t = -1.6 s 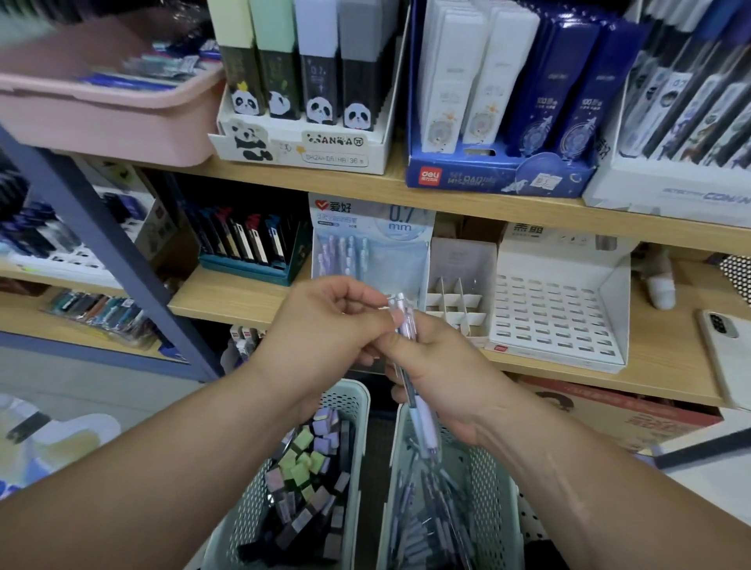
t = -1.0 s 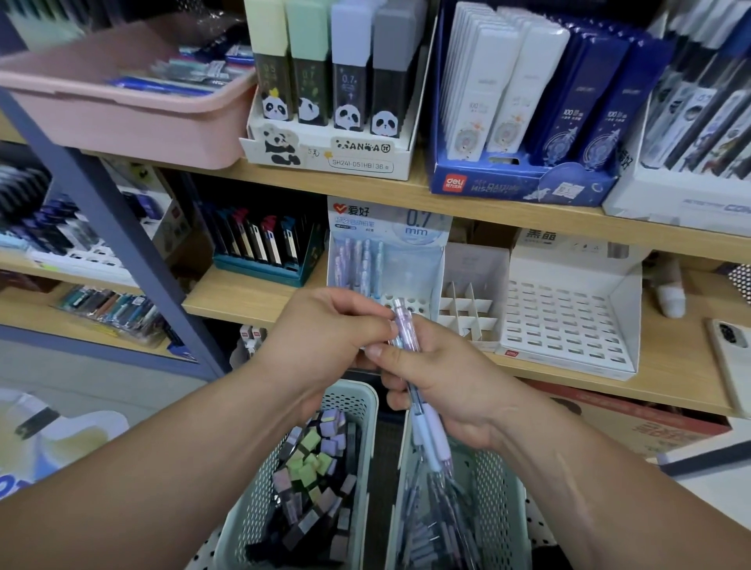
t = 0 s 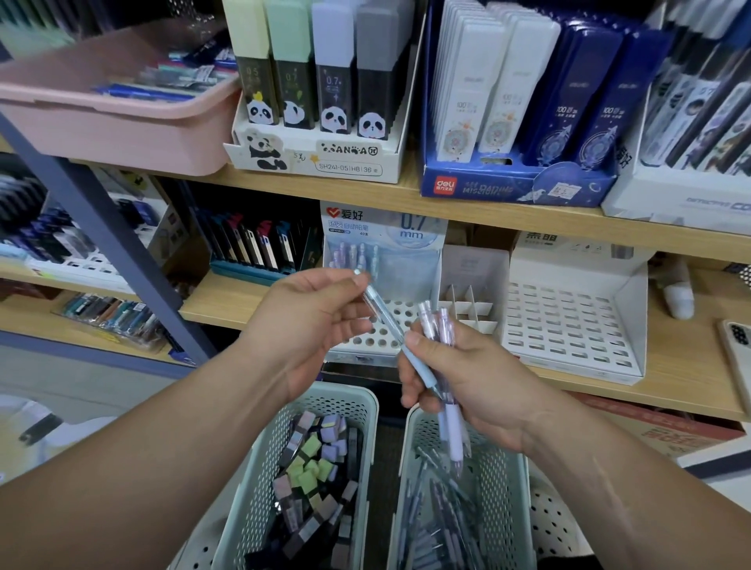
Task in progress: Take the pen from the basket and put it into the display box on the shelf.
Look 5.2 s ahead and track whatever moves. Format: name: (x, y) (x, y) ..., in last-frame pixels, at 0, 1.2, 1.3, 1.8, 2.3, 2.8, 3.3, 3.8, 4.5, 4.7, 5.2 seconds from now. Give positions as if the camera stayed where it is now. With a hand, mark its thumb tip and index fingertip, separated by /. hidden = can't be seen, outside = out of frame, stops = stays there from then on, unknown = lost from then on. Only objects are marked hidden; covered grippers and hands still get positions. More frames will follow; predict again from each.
light blue pen: (399, 335) (369, 287) (367, 289) hidden hidden hidden hidden hidden hidden hidden hidden
periwinkle pen: hidden hidden hidden (464, 362) (359, 317) (343, 304) (356, 310) (353, 316) (358, 318) (358, 311) (358, 311)
white grip pen: hidden hidden hidden hidden hidden hidden hidden hidden (463, 351) (464, 359) (376, 326)
lavender grip pen: (451, 394) (500, 382) (499, 386) (490, 381) (455, 400) (468, 388) (481, 383) (482, 377) (475, 377) (491, 381) (423, 403)
left hand: (368, 281)/(369, 282) (368, 269)/(366, 266) (367, 272)/(364, 271) (411, 269)/(410, 271) (324, 265)/(330, 276) (339, 274)/(336, 287) (355, 276)/(346, 292) (351, 280)/(343, 295) (361, 296)/(352, 309) (377, 283)/(357, 285) (358, 286)/(353, 299)
right hand: (404, 335)/(406, 350) (463, 319)/(467, 334) (459, 323)/(462, 336) (443, 317)/(414, 322) (411, 341)/(400, 357) (430, 331)/(415, 345) (446, 321)/(430, 334) (447, 317)/(430, 330) (438, 314)/(415, 333) (428, 327)/(404, 339) (375, 337)/(358, 367)

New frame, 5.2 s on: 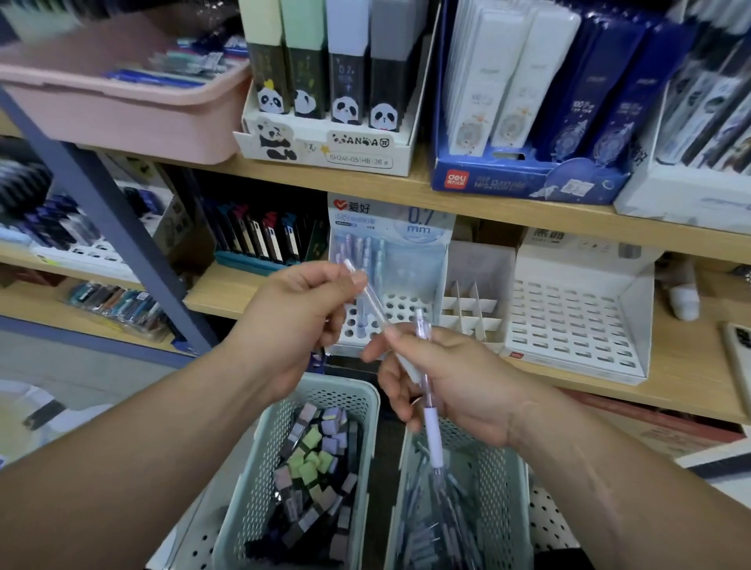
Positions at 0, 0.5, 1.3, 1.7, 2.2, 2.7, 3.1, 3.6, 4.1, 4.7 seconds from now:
white grip pen: (383, 320) (338, 295) (346, 266) (348, 270) (351, 269) (352, 274) (356, 277) hidden hidden hidden
lavender grip pen: (428, 397) (419, 387) (468, 373) (474, 377) (478, 378) (469, 376) (454, 370) (397, 347) (310, 302) (335, 295)
left hand: (365, 280)/(361, 292) (307, 247)/(315, 256) (333, 233)/(336, 229) (344, 248)/(349, 237) (345, 248)/(352, 238) (350, 259)/(356, 243) (355, 264)/(361, 241) (399, 300)/(394, 303) (289, 257)/(294, 267) (334, 265)/(328, 279)
right hand: (381, 331)/(364, 361) (372, 314)/(353, 325) (434, 305)/(415, 326) (439, 309)/(418, 329) (442, 309)/(423, 332) (436, 307)/(417, 331) (424, 308)/(406, 329) (351, 358)/(354, 338) (416, 278)/(408, 297) (420, 319)/(423, 314)

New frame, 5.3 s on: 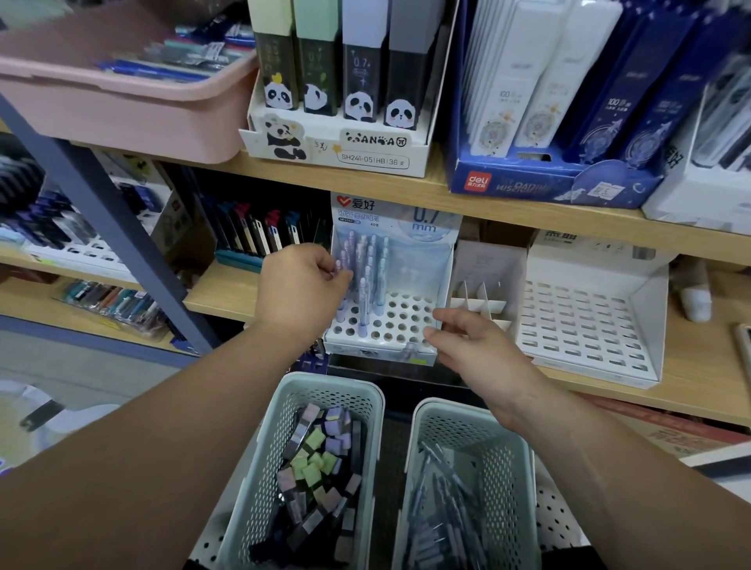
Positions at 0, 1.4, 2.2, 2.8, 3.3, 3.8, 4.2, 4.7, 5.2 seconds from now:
bunch of pastel pens: (444, 505) (437, 508) (428, 501) (422, 501) (419, 501) (421, 496) (424, 494) (455, 476) (510, 478)
lavender grip pen: hidden hidden hidden hidden hidden hidden hidden (436, 458) (465, 452)
left hand: (344, 267)/(333, 278) (414, 518)/(384, 474) (409, 524)/(379, 473) (408, 524)/(381, 473) (406, 523)/(379, 474) (406, 522)/(381, 473) (406, 523)/(382, 472) (443, 460)/(422, 451) (464, 402)/(469, 409)
right hand: (423, 326)/(429, 308) (440, 528)/(459, 528) (413, 500)/(440, 496) (409, 487)/(419, 495) (408, 487)/(420, 492) (403, 491)/(418, 483) (407, 487)/(419, 482) (435, 485)/(434, 473) (470, 477)/(458, 442)

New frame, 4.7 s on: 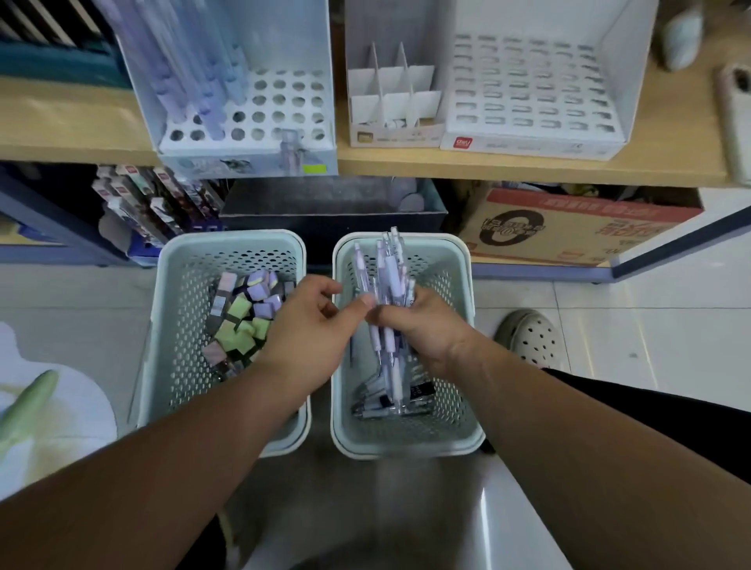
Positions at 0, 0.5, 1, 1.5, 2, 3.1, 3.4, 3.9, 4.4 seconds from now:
bunch of pastel pens: (391, 308) (428, 273) (460, 152) (359, 96) (344, 82) (321, 126) (308, 134) (395, 140) (443, 135)
lavender grip pen: (366, 294) (367, 254) (190, 154) (40, 10) (65, 24) hidden hidden hidden hidden
periwinkle pen: hidden hidden (412, 244) (329, 162) (318, 149) (293, 195) (281, 206) (258, 79) outside
left hand: (368, 290)/(346, 289) (352, 178)/(365, 192) (97, 47)/(140, 74) outside outside/(28, 31) (244, 31)/(252, 42) (269, 76)/(270, 94) outside/(194, 3) outside
right hand: (367, 321)/(367, 310) (369, 281)/(363, 250) (372, 163)/(396, 128) (289, 97)/(314, 86) (273, 77)/(300, 67) (232, 117)/(264, 108) (208, 136)/(239, 129) (333, 137)/(345, 129) (380, 119)/(389, 115)

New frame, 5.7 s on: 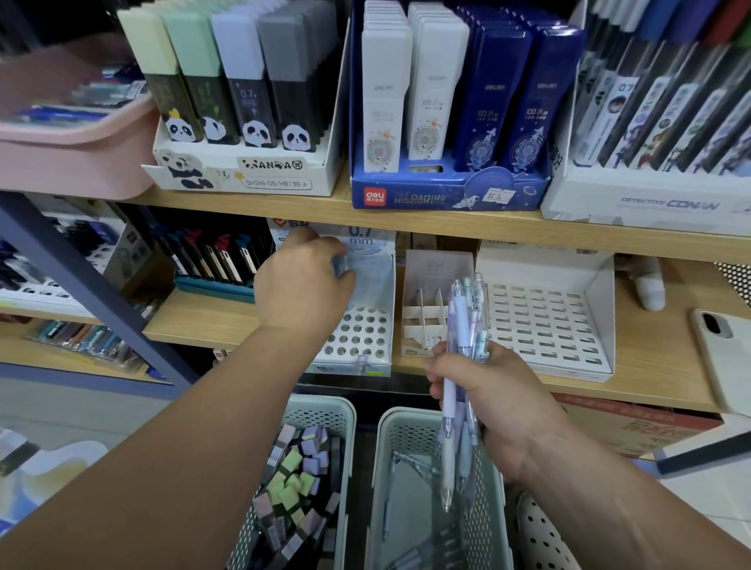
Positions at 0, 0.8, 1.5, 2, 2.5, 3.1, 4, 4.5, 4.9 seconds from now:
bunch of pastel pens: (464, 376) (416, 391) (370, 396) (399, 392) (467, 390) (473, 383) (465, 374) (434, 380) (411, 370)
lavender grip pen: hidden (402, 390) (346, 360) (354, 346) (338, 275) (348, 269) (357, 282) stops
white grip pen: hidden hidden (359, 453) (385, 434) (448, 423) (455, 426) (440, 403) (402, 418) (362, 364)
left hand: (345, 267)/(343, 259) (389, 317)/(396, 323) (332, 312)/(332, 300) (332, 286)/(335, 296) (330, 253)/(337, 248) (352, 262)/(346, 242) (429, 357)/(415, 373) (402, 414)/(405, 400) (352, 387)/(370, 369)
right hand: (423, 365)/(429, 356) (360, 393)/(367, 363) (324, 365)/(332, 366) (350, 362)/(364, 353) (421, 365)/(434, 350) (427, 359)/(437, 344) (426, 343)/(440, 334) (393, 343)/(405, 338) (375, 319)/(388, 329)

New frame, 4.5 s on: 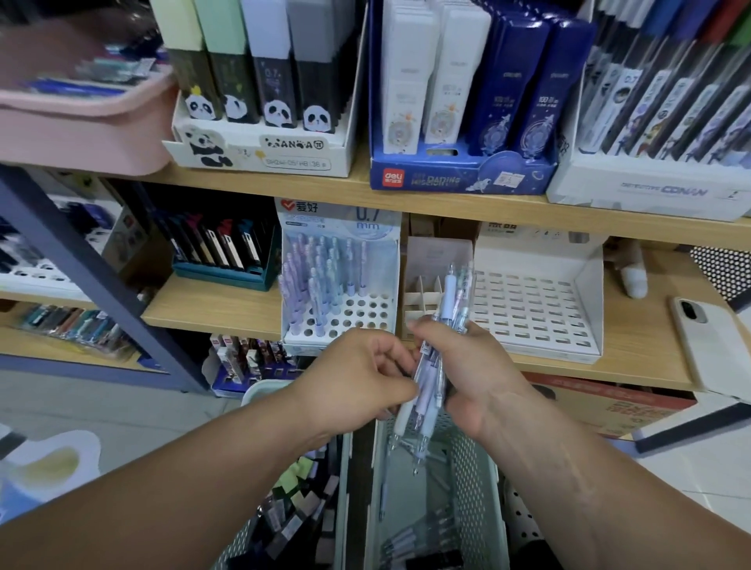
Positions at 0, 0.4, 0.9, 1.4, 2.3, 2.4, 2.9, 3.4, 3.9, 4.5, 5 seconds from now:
bunch of pastel pens: (440, 358) (419, 349) (404, 346) (374, 348) (426, 345) (431, 344) (436, 346) (431, 350) (405, 357) (403, 367) (417, 362)
white grip pen: (411, 394) (372, 344) (340, 366) (326, 361) (285, 264) (291, 269) (298, 275) (304, 282) hidden hidden hidden
periwinkle pen: hidden hidden hidden hidden (428, 294) (430, 293) (438, 296) (431, 300) (414, 308) (393, 329) (382, 321)
left hand: (411, 390)/(414, 377) (363, 365)/(379, 348) (346, 371)/(368, 309) (334, 356)/(345, 303) (283, 243)/(278, 208) (288, 247)/(286, 214) (298, 255)/(292, 232) (301, 275)/(301, 250) (356, 262)/(359, 261) (400, 310)/(387, 299) (358, 280)/(357, 278)
right hand: (402, 323)/(412, 319) (385, 300)/(395, 311) (363, 318)/(378, 311) (325, 332)/(348, 317) (383, 336)/(397, 319) (386, 335)/(399, 319) (396, 336)/(409, 317) (391, 339)/(403, 319) (367, 353)/(366, 328) (349, 359)/(360, 349) (379, 301)/(381, 326)

